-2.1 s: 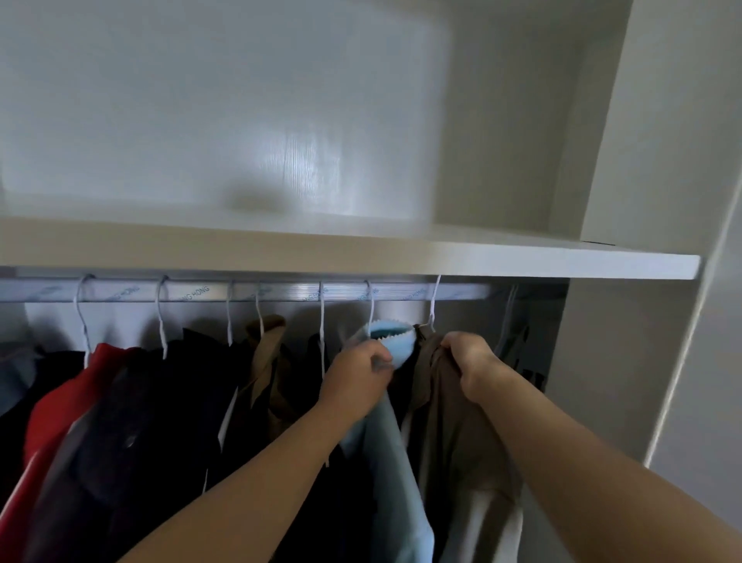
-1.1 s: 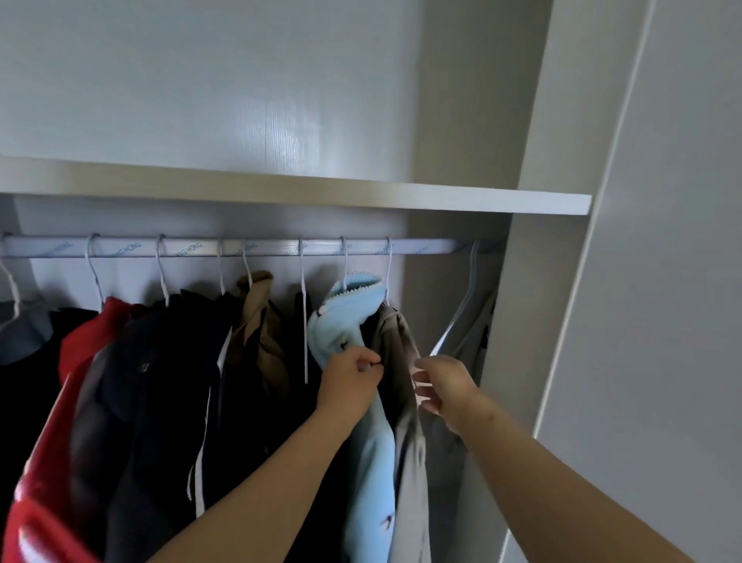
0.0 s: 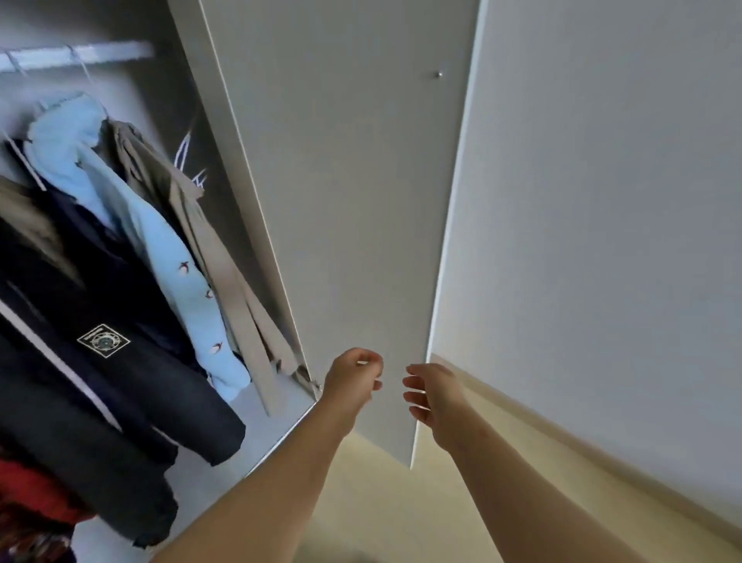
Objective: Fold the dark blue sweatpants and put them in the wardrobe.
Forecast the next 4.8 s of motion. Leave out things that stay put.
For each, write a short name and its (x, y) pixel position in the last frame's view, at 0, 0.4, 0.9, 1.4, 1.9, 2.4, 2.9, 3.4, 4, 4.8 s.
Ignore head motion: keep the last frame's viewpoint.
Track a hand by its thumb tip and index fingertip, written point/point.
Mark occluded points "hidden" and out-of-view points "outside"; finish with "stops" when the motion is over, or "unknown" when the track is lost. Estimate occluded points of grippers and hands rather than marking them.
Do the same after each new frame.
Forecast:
left hand: (376, 358)/(382, 358) (586, 507)/(596, 517) outside unknown
right hand: (410, 372)/(406, 374) outside unknown

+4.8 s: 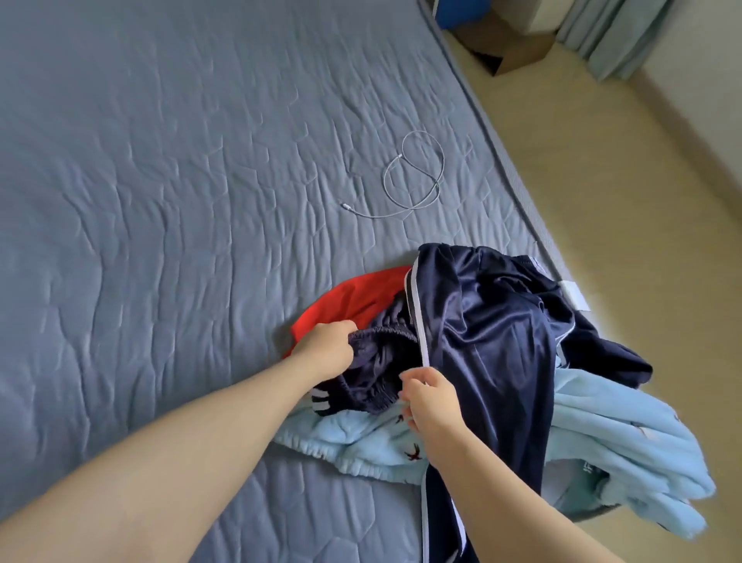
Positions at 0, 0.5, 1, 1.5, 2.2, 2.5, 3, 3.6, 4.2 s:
dark blue sweatpants: (371, 366) (294, 298) outside hidden outside outside outside outside outside
left hand: (334, 345)/(350, 348) (27, 165)/(37, 177) unknown
right hand: (411, 389)/(397, 376) (250, 299)/(298, 199) unknown

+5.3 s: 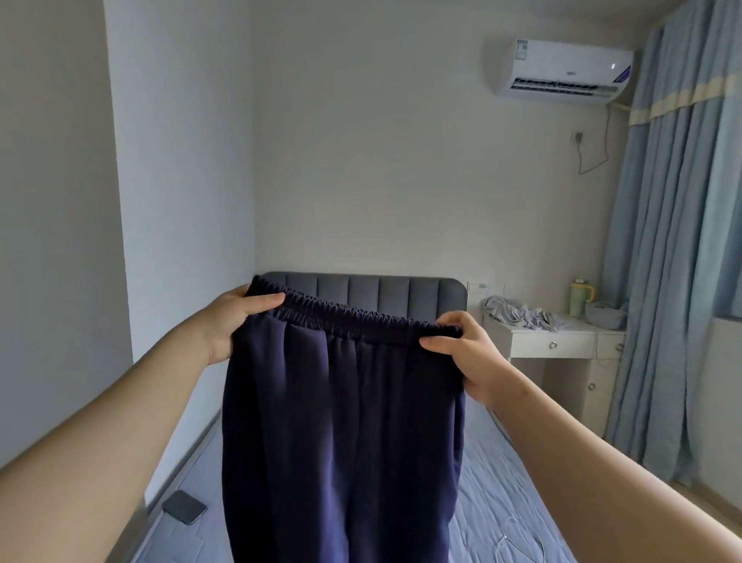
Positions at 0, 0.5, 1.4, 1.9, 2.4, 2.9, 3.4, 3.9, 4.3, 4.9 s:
dark blue sweatpants: (345, 435) (347, 311) (356, 412) (362, 411) (370, 412) (395, 430) (363, 427) (339, 444) (333, 350) outside
left hand: (285, 296)/(288, 295) (249, 137)/(245, 125) (350, 267)/(358, 274) (312, 305)/(331, 288) (325, 283)/(350, 299) (383, 337)/(327, 286) (313, 339)/(321, 337) (300, 344)/(303, 332) (299, 270)/(293, 259) outside/(298, 562)
right hand: (417, 343)/(431, 327) (445, 166)/(449, 157) (370, 258)/(359, 274) (369, 311)/(386, 262) (391, 301)/(386, 285) (378, 314)/(385, 304) (397, 315)/(380, 318) (381, 340)/(379, 345) (384, 280)/(385, 279) outside

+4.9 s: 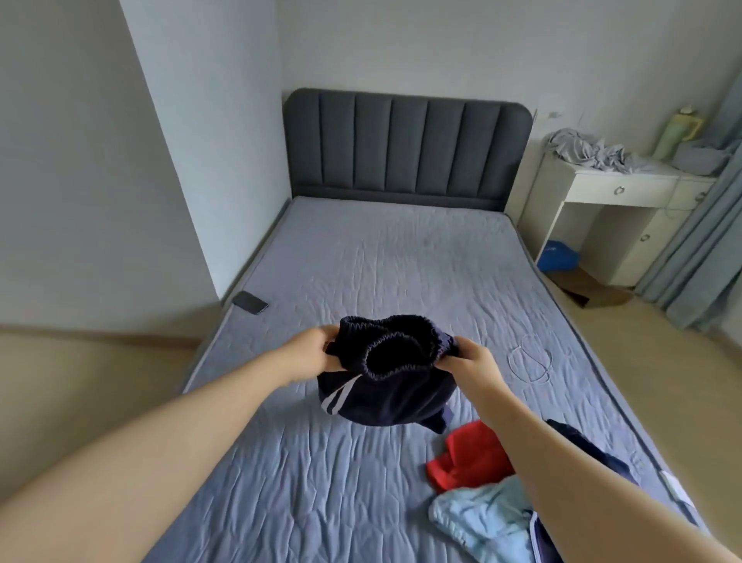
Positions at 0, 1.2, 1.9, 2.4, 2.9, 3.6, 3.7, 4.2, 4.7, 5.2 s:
dark blue sweatpants: (388, 383) (368, 447) (372, 454) (372, 449) (375, 489) (374, 448) (372, 455) (371, 440) (372, 459) (364, 424)
left hand: (355, 366)/(356, 343) (347, 382)/(338, 363) (350, 561)/(360, 510) (337, 516)/(347, 525) (334, 534)/(336, 528) (349, 430)/(344, 406) (349, 445)/(336, 420) (336, 424)/(332, 427) (351, 458)/(332, 469) (339, 415)/(331, 427)
right hand: (434, 366)/(430, 357) (398, 386)/(414, 370) (381, 552)/(382, 508) (407, 525)/(397, 527) (419, 549)/(419, 555) (413, 435)/(418, 416) (405, 449)/(416, 437) (407, 437)/(413, 438) (392, 463)/(413, 469) (388, 425)/(395, 424)

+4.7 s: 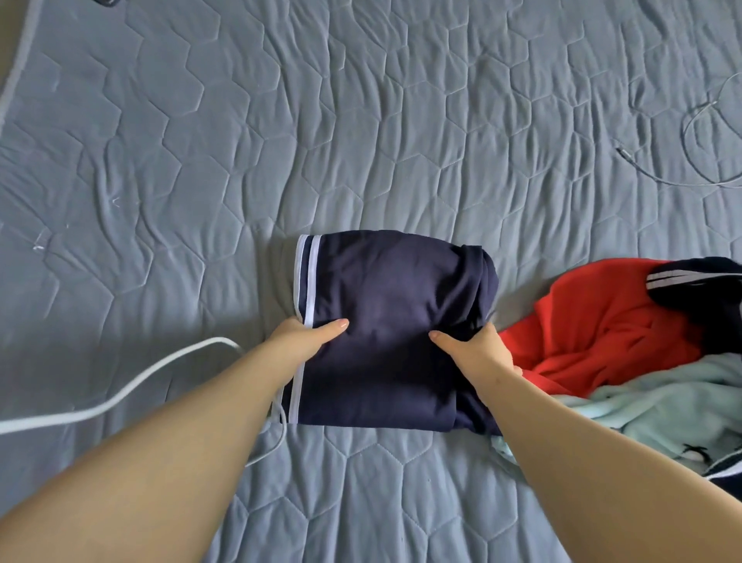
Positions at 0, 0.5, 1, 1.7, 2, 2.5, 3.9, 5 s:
dark blue sweatpants: (388, 333) (375, 313) hidden hidden hidden hidden hidden hidden
left hand: (346, 318)/(312, 324) (303, 255)/(289, 277) unknown
right hand: (428, 328)/(464, 332) (442, 287)/(459, 282) unknown

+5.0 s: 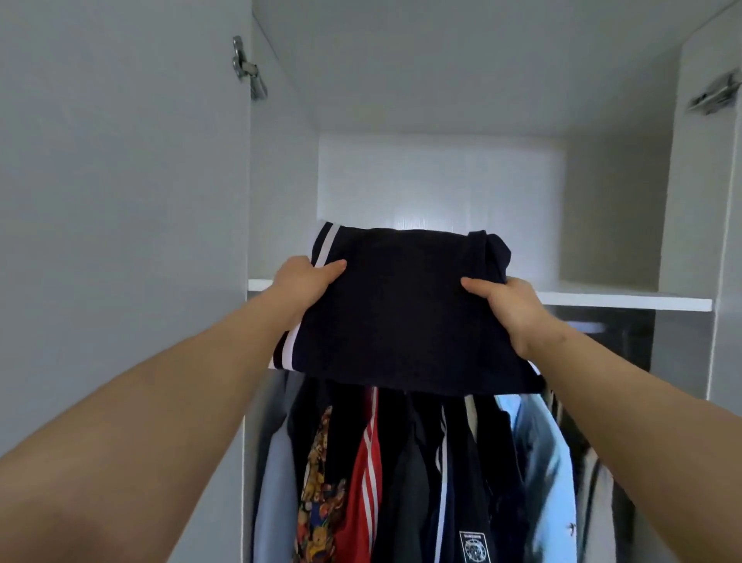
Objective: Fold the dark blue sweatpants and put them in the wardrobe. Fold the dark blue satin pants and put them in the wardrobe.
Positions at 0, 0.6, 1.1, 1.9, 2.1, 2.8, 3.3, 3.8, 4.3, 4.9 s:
dark blue sweatpants: (406, 310) (369, 195) (366, 263) (353, 264) (356, 262) (342, 259) (334, 260) (344, 256) (318, 263) hidden
left hand: (346, 257)/(332, 269) (330, 152)/(315, 156) (324, 240)/(312, 250) (301, 254)/(298, 253) (333, 243)/(323, 242) (330, 252)/(319, 255) (324, 254)/(308, 258) (323, 254)/(318, 251) (423, 319)/(426, 314) unknown
right hand: (460, 279)/(464, 281) (415, 173)/(421, 171) (403, 249)/(413, 256) (393, 258)/(409, 252) (391, 256)/(393, 262) (365, 257)/(363, 259) (344, 255)/(343, 262) (373, 247)/(369, 253) (463, 333)/(457, 327) unknown

